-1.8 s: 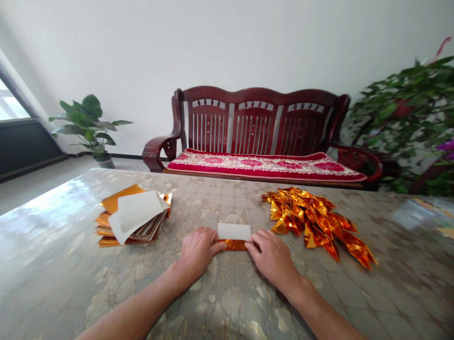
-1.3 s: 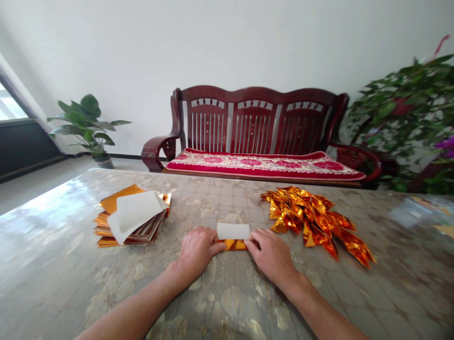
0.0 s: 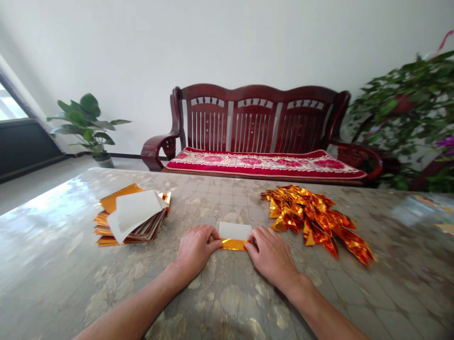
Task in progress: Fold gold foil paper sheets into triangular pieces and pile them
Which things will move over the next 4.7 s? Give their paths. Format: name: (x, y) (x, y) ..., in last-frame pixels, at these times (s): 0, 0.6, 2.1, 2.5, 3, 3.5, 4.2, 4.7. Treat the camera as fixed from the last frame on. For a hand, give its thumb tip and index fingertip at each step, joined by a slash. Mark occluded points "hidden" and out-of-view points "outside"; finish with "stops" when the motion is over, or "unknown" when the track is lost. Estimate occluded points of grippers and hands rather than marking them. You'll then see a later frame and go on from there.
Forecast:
gold foil paper sheet with white back: (234, 236) (234, 236) (235, 234) (241, 229) (238, 231) (235, 234) stops

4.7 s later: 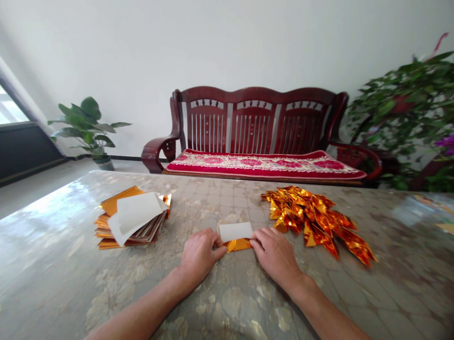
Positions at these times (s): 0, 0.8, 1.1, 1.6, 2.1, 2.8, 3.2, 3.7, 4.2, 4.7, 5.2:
left hand: (222, 247)/(219, 251) (219, 237)/(224, 235) (208, 233)/(213, 235) (232, 260)/(239, 251) (219, 248)/(224, 249) (230, 267)/(232, 256) (229, 256)/(233, 257) (224, 251)/(224, 257) (220, 250)/(215, 254) stops
right hand: (254, 238)/(254, 244) (247, 253)/(241, 237) (247, 253)/(244, 242) (241, 258)/(243, 259) (243, 259)/(238, 253) (242, 254)/(243, 258) (242, 261)/(240, 254) (247, 249)/(250, 255) (248, 244)/(254, 250) stops

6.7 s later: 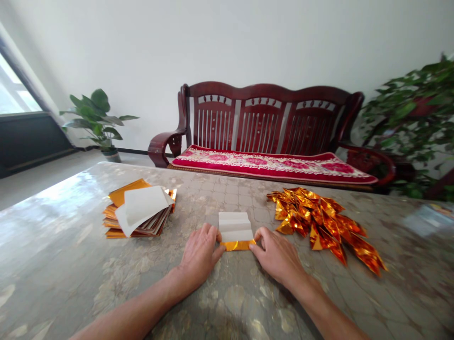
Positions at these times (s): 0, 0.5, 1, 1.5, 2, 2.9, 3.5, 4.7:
gold foil paper sheet with white back: (236, 231) (235, 231) (235, 231) (235, 231) (235, 230) (236, 231) (237, 230) (227, 244)
left hand: (221, 244)/(219, 242) (226, 245)/(234, 245) (229, 258)/(230, 256) (227, 262)/(237, 252) (226, 262)/(234, 253) (217, 260)/(220, 257) (234, 262)/(240, 252) (228, 255)/(227, 262)
right hand: (255, 242)/(257, 241) (256, 243)/(258, 243) (250, 247)/(249, 253) (252, 251)/(243, 250) (252, 255)/(238, 248) (260, 249)/(252, 250) (260, 248)/(253, 251) (247, 254)/(241, 247)

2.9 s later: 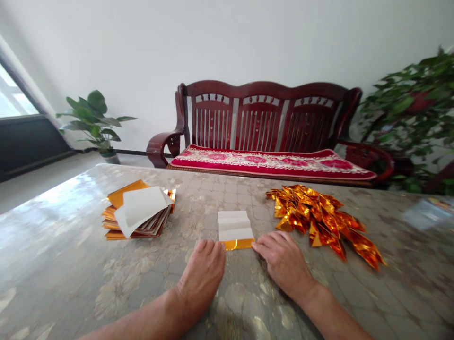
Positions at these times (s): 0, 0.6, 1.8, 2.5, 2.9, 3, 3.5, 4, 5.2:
gold foil paper sheet with white back: (236, 230) (236, 229) (227, 242) (222, 276) (223, 279) (223, 279) (228, 290) (242, 243) (236, 234)
left hand: (217, 259)/(220, 256) (234, 261)/(240, 250) (228, 253)/(227, 260) (224, 246)/(228, 237) (227, 244)/(227, 241) (226, 245)/(227, 240) (224, 257)/(226, 253) (229, 256)/(238, 256) (227, 244)/(221, 250)
right hand: (260, 247)/(252, 248) (260, 246)/(253, 249) (246, 252)/(241, 246) (240, 260)/(231, 258) (241, 258)/(234, 255) (242, 258)/(234, 255) (243, 258)/(238, 254) (266, 243)/(253, 237) (247, 246)/(250, 251)

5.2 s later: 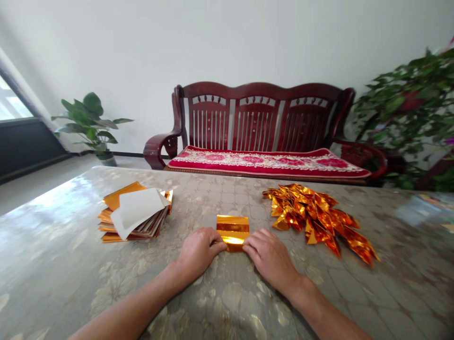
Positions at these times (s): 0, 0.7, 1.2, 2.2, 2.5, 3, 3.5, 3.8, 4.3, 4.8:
gold foil paper sheet with white back: (233, 233) (232, 233) (232, 232) (233, 233) (233, 233) (233, 234) (234, 233) (236, 235) (230, 244) (231, 249)
left hand: (224, 243)/(218, 250) (223, 241)/(214, 245) (224, 243)/(213, 245) (228, 258)/(232, 255) (224, 263)/(229, 261) (214, 261)/(219, 258) (216, 261)/(219, 262) (224, 257)/(223, 262) (242, 275)/(236, 282) (245, 282)/(242, 287)
right hand: (244, 245)/(246, 250) (245, 242)/(245, 245) (244, 243)/(245, 245) (241, 250)/(237, 249) (242, 254)/(238, 252) (255, 248)/(252, 255) (264, 244)/(253, 245) (249, 249)/(244, 250) (244, 242)/(239, 238) (250, 243)/(247, 232)

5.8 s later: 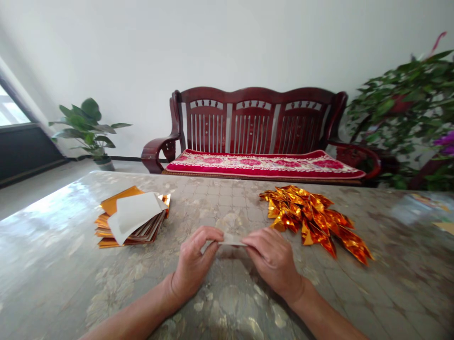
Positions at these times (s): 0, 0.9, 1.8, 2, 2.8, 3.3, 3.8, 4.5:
left hand: (218, 241)/(222, 245) (227, 253)/(226, 260) (223, 248)/(216, 254) (224, 247)/(216, 253) (223, 248)/(217, 251) (223, 246)/(223, 241) (230, 263)/(240, 253) (229, 266)/(234, 259)
right hand: (248, 243)/(243, 242) (245, 250)/(242, 252) (248, 246)/(249, 251) (248, 246)/(249, 250) (247, 243)/(247, 245) (249, 243)/(249, 248) (249, 243)/(249, 247) (241, 244)/(245, 231)

